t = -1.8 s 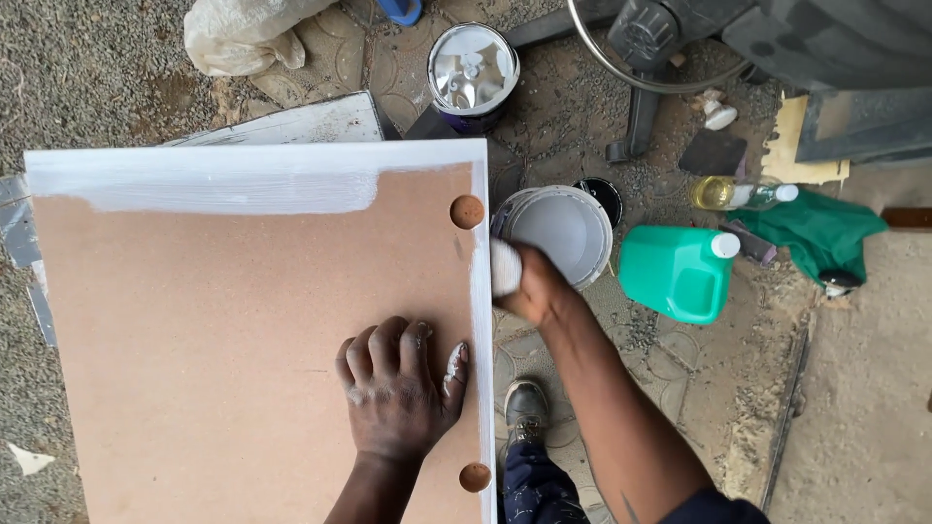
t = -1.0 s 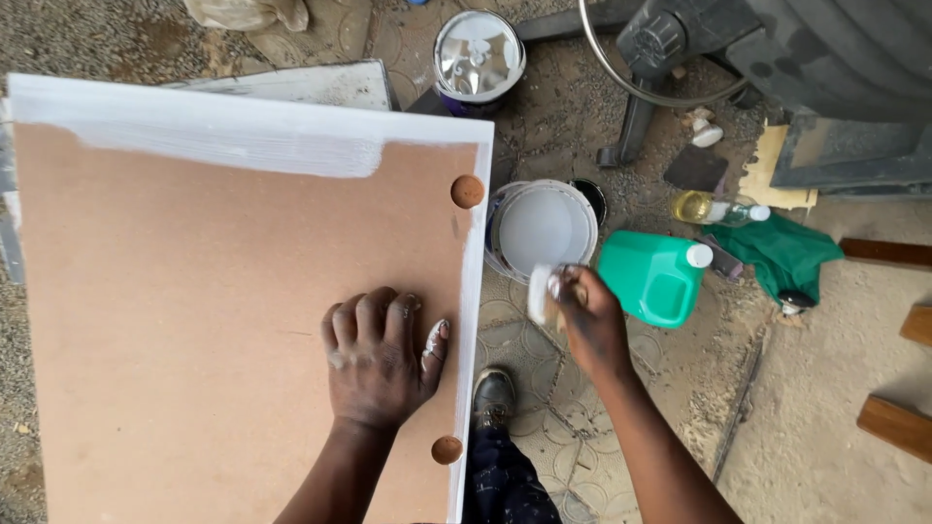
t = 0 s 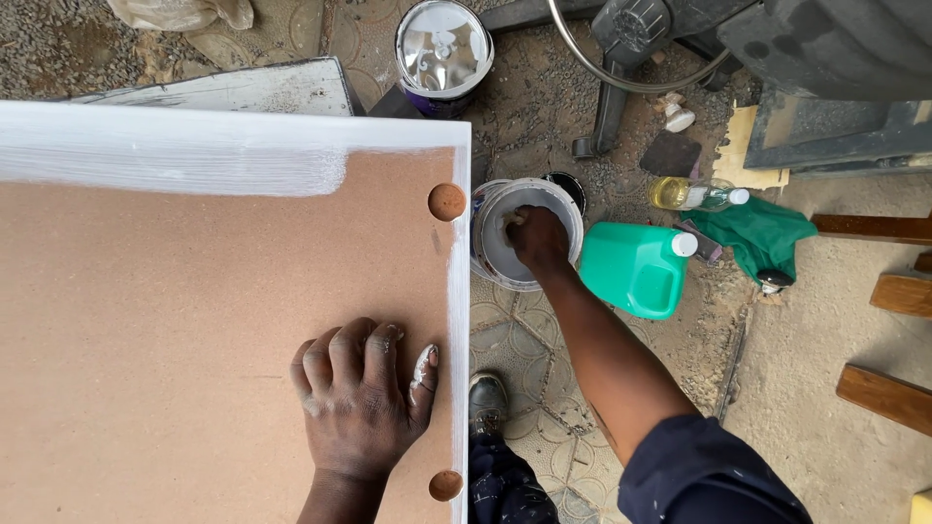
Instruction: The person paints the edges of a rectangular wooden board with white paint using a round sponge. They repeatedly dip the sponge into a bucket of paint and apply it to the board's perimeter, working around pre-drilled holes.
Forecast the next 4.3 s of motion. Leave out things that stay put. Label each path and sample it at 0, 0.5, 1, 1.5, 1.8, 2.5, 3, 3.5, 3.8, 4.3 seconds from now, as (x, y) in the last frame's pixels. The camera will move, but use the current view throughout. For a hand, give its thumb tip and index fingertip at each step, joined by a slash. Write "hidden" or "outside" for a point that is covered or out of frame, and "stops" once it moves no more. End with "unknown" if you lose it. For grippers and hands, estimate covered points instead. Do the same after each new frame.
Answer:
round white sponge: (514, 220) (508, 261) (513, 251) (523, 261) (513, 251) (529, 247) (524, 264) (530, 329) (530, 431) (520, 481)
left hand: (429, 348)/(391, 333) (431, 346)/(392, 332) (430, 345)/(391, 333) (429, 343)/(390, 332) (429, 344)/(390, 334) (433, 344)/(393, 329) (436, 347)/(395, 333) (428, 348)/(391, 338) (433, 344)/(395, 341) (450, 362)/(411, 357)
right hand: (510, 226)/(515, 236) (503, 245)/(511, 249) (514, 247)/(523, 251) (531, 235)/(534, 245) (508, 243)/(517, 244) (541, 242)/(532, 248) (534, 256)/(543, 264) (556, 334)/(540, 309) (558, 443)/(536, 402) (548, 510)/(532, 456)

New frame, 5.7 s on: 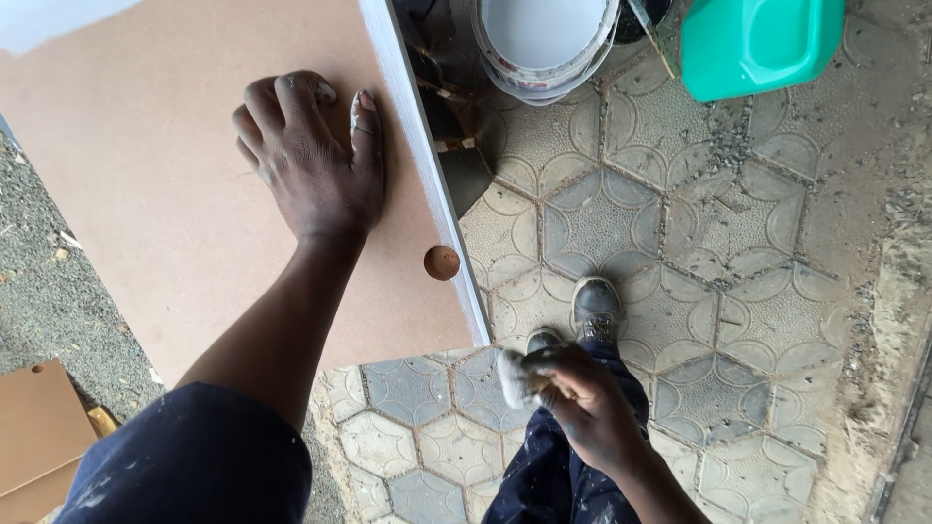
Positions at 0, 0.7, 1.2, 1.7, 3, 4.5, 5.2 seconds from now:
round white sponge: (515, 377) (523, 353) (409, 2) (511, 316) outside (475, 122) outside
right hand: (533, 379)/(523, 362) (534, 367)/(532, 339) (423, 12)/outside (521, 302)/(512, 290) outside (466, 73)/(452, 78) outside

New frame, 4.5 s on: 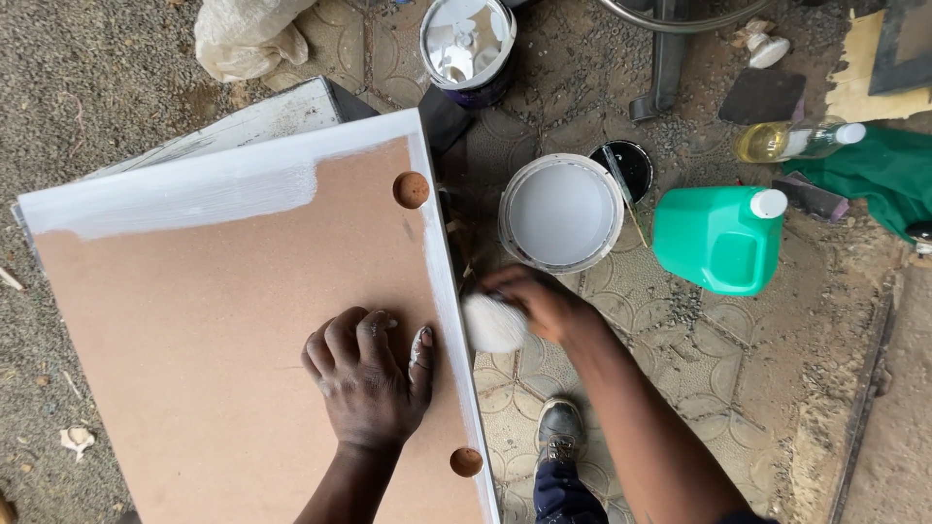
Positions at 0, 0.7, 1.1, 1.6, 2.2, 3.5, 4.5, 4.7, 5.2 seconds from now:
round white sponge: (494, 322) (456, 222) (511, 361) (497, 399) (454, 125) (536, 475) (434, 254) (467, 472) outside
left hand: (426, 330)/(387, 321) (427, 331)/(387, 323) (425, 333)/(387, 329) (423, 331)/(387, 329) (422, 337)/(386, 332) (416, 349)/(381, 343) (391, 338)/(377, 330) (390, 348)/(374, 338) (390, 351)/(368, 347)
right hand: (493, 284)/(479, 279) (472, 219)/(466, 206) (516, 356)/(514, 337) (493, 385)/(497, 367) (477, 133)/(469, 114) (554, 474)/(537, 461) (437, 265)/(460, 249) (476, 478)/(484, 477) outside

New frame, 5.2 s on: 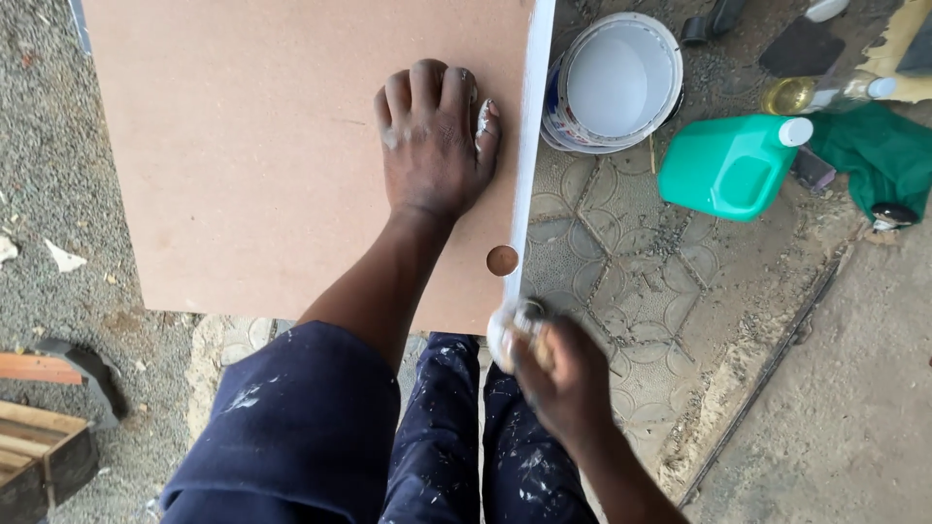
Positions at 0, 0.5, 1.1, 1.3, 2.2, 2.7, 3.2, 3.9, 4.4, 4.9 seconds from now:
round white sponge: (508, 336) (505, 403) (432, 351) (452, 344) (496, 106) (661, 99) (619, 75) (603, 58) (590, 111) (593, 98)
wooden board with two drilled holes: (313, 131) (313, 131) (331, 124) (330, 147) (327, 165) (308, 118) stops
left hand: (489, 106)/(462, 100) (426, 258)/(421, 274) (292, 315)/(295, 303) (338, 348)/(331, 328) (513, 278)/(518, 267) (595, 237)/(606, 232) (619, 151)/(607, 140) (604, 149)/(589, 145) (592, 148)/(570, 142) (601, 169)/(590, 164)
right hand: (519, 337)/(526, 324) (523, 386)/(520, 379) (465, 351)/(457, 322) (485, 345)/(479, 316) (527, 93)/(523, 70) (684, 103)/(682, 91) (618, 75)/(629, 80) (603, 65)/(604, 77) (585, 97)/(595, 99) (603, 82)/(604, 93)

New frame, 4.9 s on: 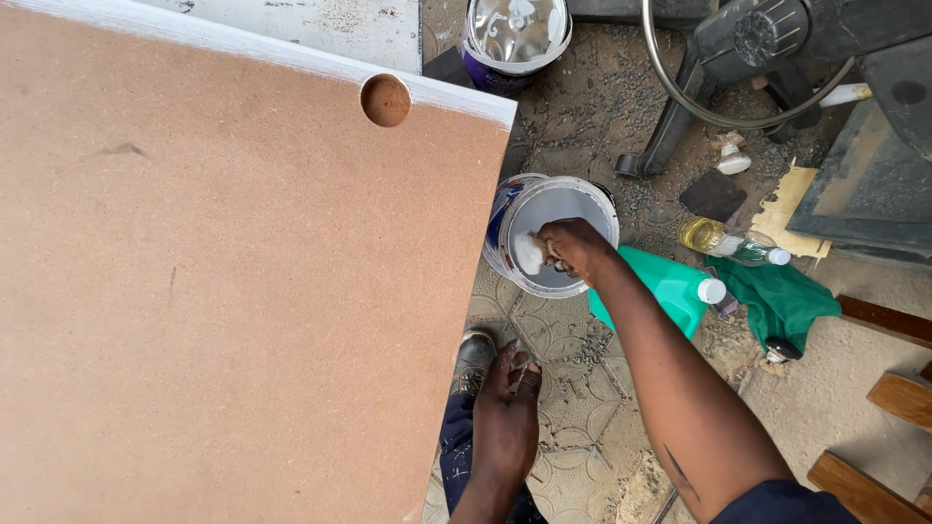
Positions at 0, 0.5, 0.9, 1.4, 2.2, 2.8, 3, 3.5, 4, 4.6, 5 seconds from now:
round white sponge: (530, 253) (530, 265) (569, 263) (545, 263) (518, 378) (476, 248) (479, 268) (491, 198) (471, 255) (478, 319) (511, 223)
left hand: (533, 367)/(522, 343) (581, 437)/(559, 443) (453, 382)/(450, 305) (458, 361)/(506, 292) (432, 332)/(401, 351) (454, 255)/(386, 350) (453, 245)/(394, 346) (455, 246)/(395, 347) (462, 246)/(393, 350) stops
right hand: (541, 239)/(541, 251) (526, 258)/(533, 257) (590, 250)/(561, 250) (554, 253)/(557, 244) (541, 381)/(522, 342) (481, 268)/(489, 242) (489, 289)/(482, 272) (498, 206)/(496, 184) (481, 252)/(473, 238) (499, 321)/(486, 312) (520, 237)/(513, 238)

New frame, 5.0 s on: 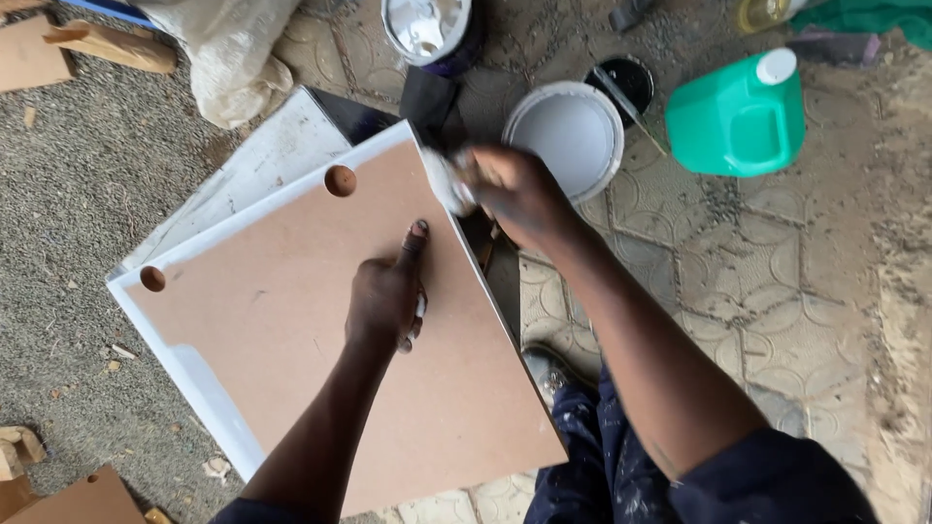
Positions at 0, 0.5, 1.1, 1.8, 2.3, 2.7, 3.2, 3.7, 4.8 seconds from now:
round white sponge: (450, 182) (524, 347) (433, 128) (501, 296) (517, 345) (411, 173) (543, 312) (508, 310) (596, 493)
left hand: (422, 220)/(425, 307) (417, 223)/(421, 311) (415, 220)/(423, 309) (389, 224)/(403, 315) (381, 231)/(401, 318) (384, 244)/(417, 314) (446, 305)/(440, 348) (470, 290)/(461, 371) (473, 296)/(447, 366)
right hand: (466, 185)/(458, 191) (533, 334)/(527, 327) (441, 121)/(429, 108) (497, 260)/(506, 283) (513, 303)/(528, 322) (421, 178)/(425, 159) (546, 305)/(544, 295) (530, 340)/(530, 339) (605, 489)/(597, 472)

